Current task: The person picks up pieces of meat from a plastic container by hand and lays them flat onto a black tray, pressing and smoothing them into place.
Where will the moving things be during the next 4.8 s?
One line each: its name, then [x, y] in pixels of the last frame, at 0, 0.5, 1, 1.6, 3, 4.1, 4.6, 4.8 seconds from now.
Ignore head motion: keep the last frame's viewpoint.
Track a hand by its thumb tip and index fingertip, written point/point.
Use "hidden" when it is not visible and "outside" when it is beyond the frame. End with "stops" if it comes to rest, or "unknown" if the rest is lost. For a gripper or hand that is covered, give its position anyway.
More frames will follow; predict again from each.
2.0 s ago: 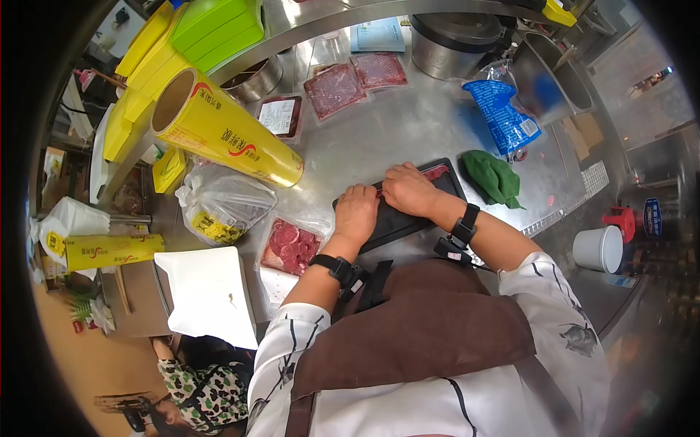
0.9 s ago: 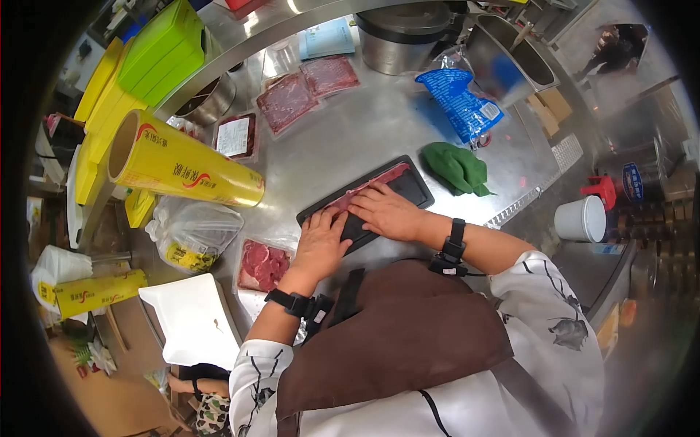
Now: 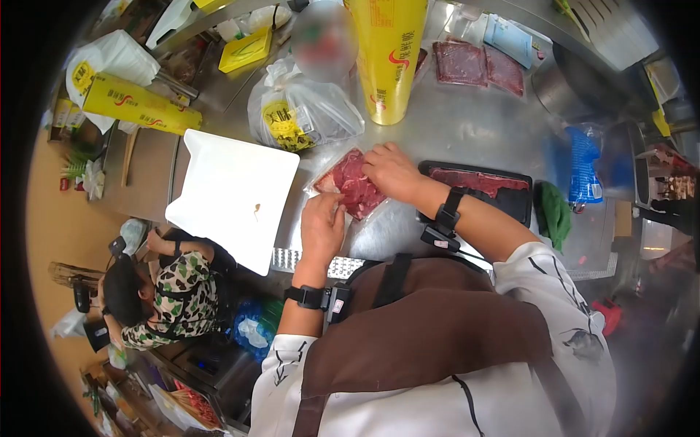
small raw meat scrap: hidden [356, 165] [371, 144] hidden hidden hidden hidden hidden
left hand: [341, 208]/[340, 197] [360, 185]/[357, 169] [361, 190]/[362, 180] [345, 204]/[341, 185] [350, 205]/[344, 202] [331, 183]/[327, 177] [338, 185]/[324, 164] [346, 185]/[329, 160]
right hand: [373, 178]/[369, 174] [358, 162]/[357, 165] [377, 138]/[370, 142] [369, 191]/[365, 180] [378, 182]/[370, 169] [393, 195]/[386, 186] [361, 202]/[361, 172] [369, 187]/[369, 172]

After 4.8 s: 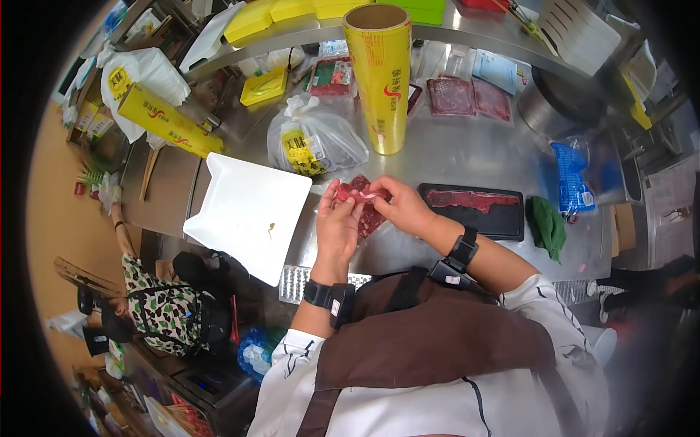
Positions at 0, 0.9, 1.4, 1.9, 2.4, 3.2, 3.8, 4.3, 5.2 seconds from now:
wide raw meat slice: [357, 194] [419, 201] [440, 203] [455, 210] [459, 213] [462, 217] [454, 221] stops
left hand: [351, 198]/[337, 180] [396, 213]/[405, 192] [405, 204]/[414, 191] [422, 210]/[424, 200] [430, 218]/[435, 211] [434, 226]/[443, 218] [428, 234]/[434, 229] [425, 227]/[431, 220] [425, 232]/[431, 220]
right hand: [371, 201]/[370, 188] [439, 180]/[426, 186] [476, 182]/[462, 185] [484, 190]/[474, 196] [485, 204]/[479, 206] [487, 228]/[483, 223] [479, 235]/[479, 231] [482, 235]/[480, 229] [482, 240]/[478, 230]

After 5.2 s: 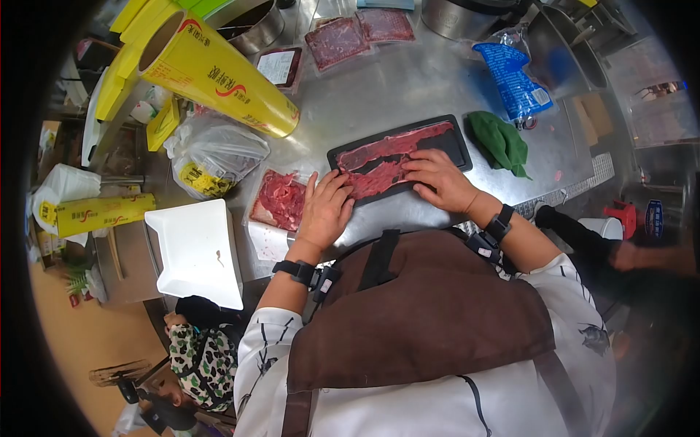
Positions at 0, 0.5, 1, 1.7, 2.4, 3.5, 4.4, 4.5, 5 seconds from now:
wide raw meat slice: [377, 177] [381, 175] [385, 173] [391, 171] [390, 169] [369, 181] stops
left hand: [349, 203]/[350, 189] [358, 211]/[362, 189] [376, 213]/[384, 181] [389, 213]/[401, 179] [384, 216]/[396, 183] [358, 221]/[361, 189] [364, 224]/[365, 189] [364, 225]/[365, 190] [269, 215]/[261, 202]
right hand: [418, 188]/[409, 179] [422, 192]/[412, 176] [408, 200]/[392, 174] [415, 194]/[405, 166] [410, 183]/[408, 175] [390, 204]/[373, 187] [390, 202]/[374, 178] [393, 202]/[377, 177] [362, 182]/[351, 171]

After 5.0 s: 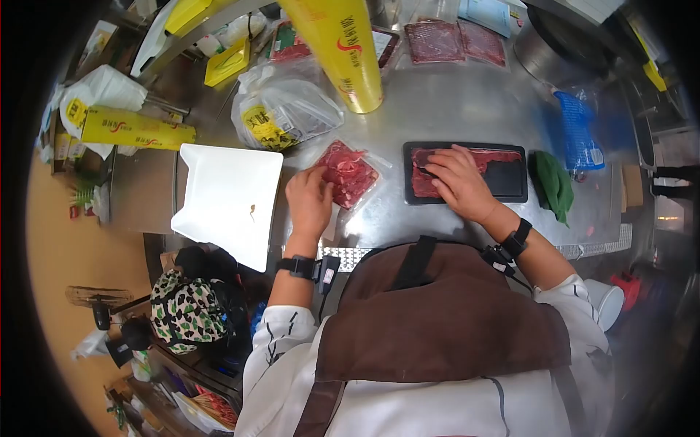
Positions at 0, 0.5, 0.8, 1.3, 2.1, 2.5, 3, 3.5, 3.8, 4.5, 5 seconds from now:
short raw meat strip: hidden [340, 169] [332, 166] [352, 172] [417, 186] [435, 185] [439, 167] [444, 171] stops
left hand: [328, 185]/[324, 170] [343, 173]/[342, 171] [326, 158]/[331, 159] [345, 181]/[347, 176] [406, 180]/[406, 179] [420, 182]/[419, 180] [432, 171]/[437, 169] [434, 164]/[443, 164] [427, 166]/[428, 156] [432, 168]/[433, 164] [424, 177]/[437, 171]
right hand: [436, 183]/[430, 169] [404, 175]/[396, 164] [356, 172]/[350, 142] [355, 161]/[347, 150] [424, 188]/[421, 191] [449, 180]/[453, 191] [446, 164]/[440, 168] [455, 167]/[444, 167] [457, 168]/[454, 173] [454, 170]/[459, 173] [456, 169]/[463, 165]

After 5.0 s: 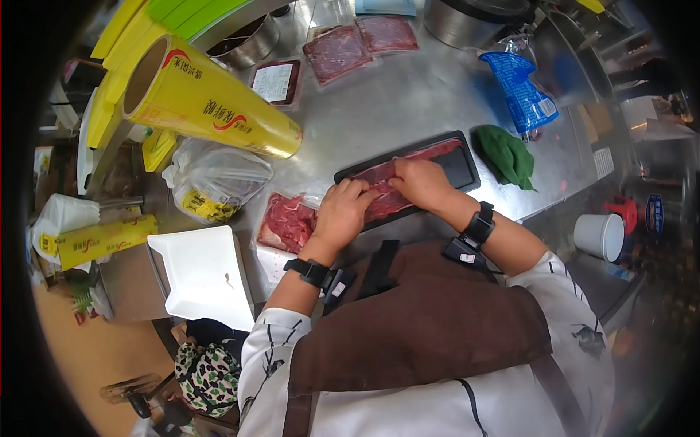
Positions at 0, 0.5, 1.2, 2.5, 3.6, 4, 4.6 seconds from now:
short raw meat strip: [383, 186] [387, 185] [383, 189] [359, 207] [373, 196] [373, 197] [364, 206]
left hand: [362, 204]/[373, 192] [360, 215]/[375, 195] [361, 218]/[373, 197] [355, 225]/[364, 207] [366, 220]/[371, 195] [365, 221]/[370, 196] [325, 219]/[323, 204]
right hand: [392, 182]/[399, 174] [401, 174]/[409, 169] [402, 187]/[396, 182] [366, 194]/[368, 188] [395, 201]/[383, 197] [396, 198]/[379, 192] [402, 181]/[389, 172]

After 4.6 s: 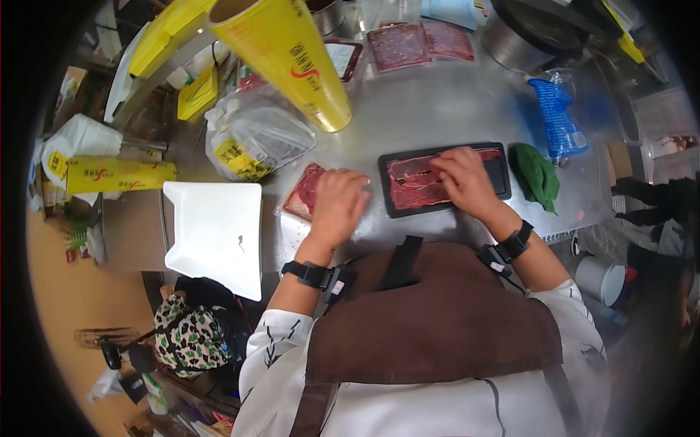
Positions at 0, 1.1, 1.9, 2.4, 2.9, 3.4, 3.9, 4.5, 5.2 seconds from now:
fat-edged raw meat slice: hidden [342, 197] [396, 180] [404, 180] [404, 187] [395, 187] [403, 193] [406, 192] [419, 195]
left hand: [365, 195]/[366, 180] [331, 204]/[340, 183] [374, 193]/[381, 190] [380, 185]/[382, 187] [389, 196]/[389, 186] [393, 203]/[390, 195] [395, 198]/[393, 190] [387, 197]/[391, 188] [392, 183]/[394, 181]
right hand: [445, 175]/[436, 164] [359, 198]/[339, 172] [408, 172]/[398, 174] [426, 168]/[416, 159] [421, 185]/[420, 180] [412, 201]/[404, 170] [406, 199]/[411, 192] [425, 190]/[425, 190] [446, 187]/[441, 186]

